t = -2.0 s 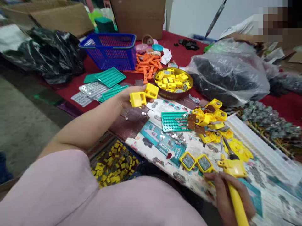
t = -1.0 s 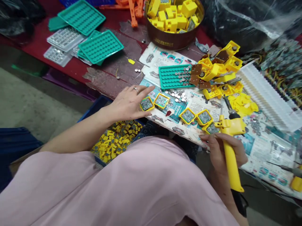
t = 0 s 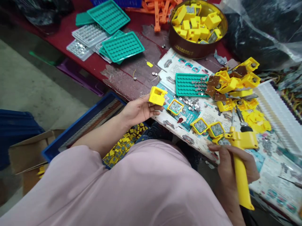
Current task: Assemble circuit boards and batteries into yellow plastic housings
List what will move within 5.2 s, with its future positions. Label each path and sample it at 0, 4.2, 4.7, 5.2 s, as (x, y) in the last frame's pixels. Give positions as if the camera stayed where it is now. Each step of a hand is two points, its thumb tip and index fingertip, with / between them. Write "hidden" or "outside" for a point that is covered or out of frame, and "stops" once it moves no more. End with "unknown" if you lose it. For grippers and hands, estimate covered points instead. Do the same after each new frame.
yellow plastic housing: (157, 96) (174, 110) hidden hidden
yellow soldering gun: (241, 160) outside outside outside
left hand: (151, 91)/(162, 97) (172, 111)/(191, 100) (171, 112)/(189, 102) (183, 117)/(188, 111)
right hand: (217, 147)/(224, 148) outside outside outside

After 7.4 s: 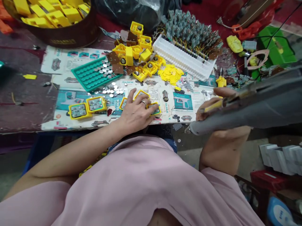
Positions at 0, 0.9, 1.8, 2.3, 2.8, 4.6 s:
yellow plastic housing: (155, 110) (161, 108) (156, 109) (154, 109) (152, 111) (150, 109)
gray electric screwdriver: (250, 113) (232, 70) (233, 50) (224, 83) (205, 90) hidden
left hand: (156, 116)/(158, 109) (186, 73)/(187, 67) (139, 125)/(133, 102) (155, 114)/(157, 100) (152, 118)/(156, 101) (151, 103)/(149, 107)
right hand: (217, 134)/(218, 89) (209, 76)/(203, 73) (177, 88)/(176, 65) (197, 78)/(193, 53) (192, 86)/(192, 59) unknown

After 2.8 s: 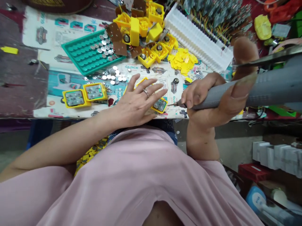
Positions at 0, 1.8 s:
left hand: (159, 112)/(165, 93) (159, 95)/(156, 100)

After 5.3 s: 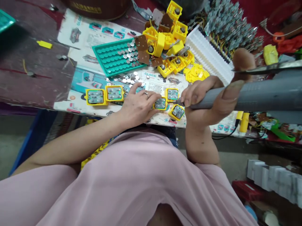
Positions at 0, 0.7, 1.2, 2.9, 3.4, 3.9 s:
yellow plastic housing: (115, 94) (115, 94) (115, 94) (115, 94) (128, 91) (166, 111)
yellow plastic housing: (160, 104) (161, 106) (161, 105) hidden (165, 91) (165, 91)
yellow plastic housing: (177, 112) (177, 112) (177, 112) (183, 98) (179, 94) (179, 94)
gray electric screwdriver: (248, 95) (228, 83) (233, 78) hidden hidden (250, 113)
left hand: (158, 108)/(159, 97) (158, 109)/(159, 100) (158, 109)/(158, 100) (180, 102)/(190, 84) (136, 103)/(135, 81) (168, 117)/(173, 94)
right hand: (237, 84)/(204, 83) (180, 81)/(182, 56) (172, 76)/(165, 66) unknown

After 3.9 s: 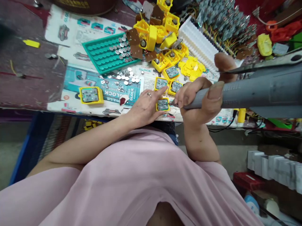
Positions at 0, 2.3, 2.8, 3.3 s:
yellow plastic housing: (91, 95) (90, 96) (149, 105) (149, 105)
gray electric screwdriver: (243, 94) hidden (229, 91) (224, 83)
left hand: (165, 112)/(168, 87) (103, 107)/(98, 80) (153, 112)/(152, 93) (154, 112)/(149, 84)

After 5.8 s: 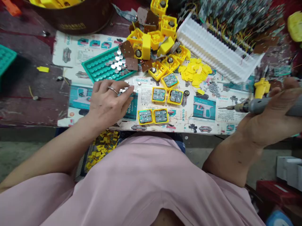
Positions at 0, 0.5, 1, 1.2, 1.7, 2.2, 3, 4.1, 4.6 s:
yellow plastic housing: (161, 116) (160, 117) (161, 120) (162, 121) (164, 123) (165, 123) (163, 117) hidden hidden
left hand: (131, 101)/(136, 92) (159, 124)/(159, 103) (159, 122)/(163, 102) (159, 122)/(165, 104) (159, 122)/(168, 108) (161, 125)/(169, 109) (143, 126)/(144, 111) (145, 122)/(148, 111) (145, 123)/(145, 112)

